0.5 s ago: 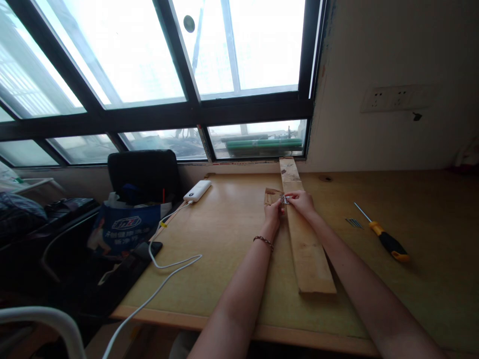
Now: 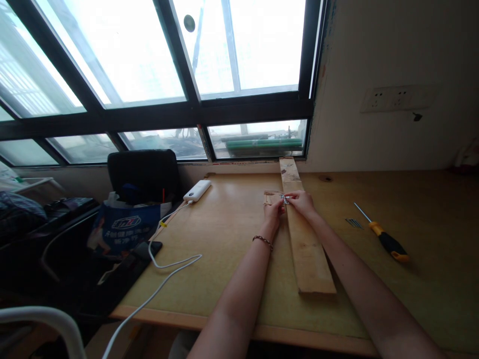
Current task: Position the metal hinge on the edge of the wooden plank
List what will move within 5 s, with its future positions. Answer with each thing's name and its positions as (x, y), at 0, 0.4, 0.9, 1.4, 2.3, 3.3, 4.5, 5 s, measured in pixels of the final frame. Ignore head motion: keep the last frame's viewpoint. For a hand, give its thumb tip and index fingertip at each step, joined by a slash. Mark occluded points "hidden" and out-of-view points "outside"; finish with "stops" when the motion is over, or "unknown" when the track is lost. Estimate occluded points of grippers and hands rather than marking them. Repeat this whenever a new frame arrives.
small screw: hidden hidden hidden hidden (328, 203) (286, 194) (285, 196) hidden
right hand: (287, 198)/(285, 196) (287, 198)/(285, 196) (334, 208)/(332, 208) (343, 220)/(341, 220) (329, 205)/(327, 204) (285, 193)/(285, 192) (283, 195)/(284, 193) (323, 184)/(322, 190)

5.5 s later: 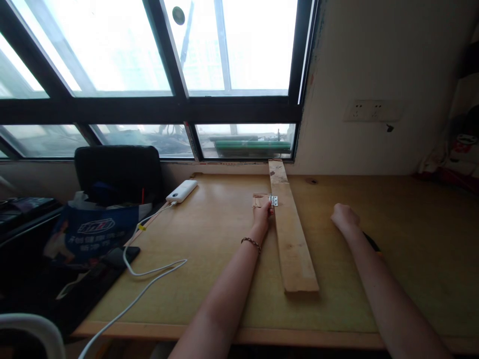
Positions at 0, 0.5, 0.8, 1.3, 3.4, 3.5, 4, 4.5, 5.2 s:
small screw: hidden (306, 197) (279, 189) (277, 196) hidden hidden hidden hidden hidden
right hand: (336, 217)/(333, 215) (307, 199)/(305, 199) (279, 190)/(281, 191) (276, 195)/(275, 195) (270, 210)/(273, 185) (270, 210)/(273, 185) (269, 211)/(272, 184) (269, 211)/(272, 184) (335, 213)/(337, 213)

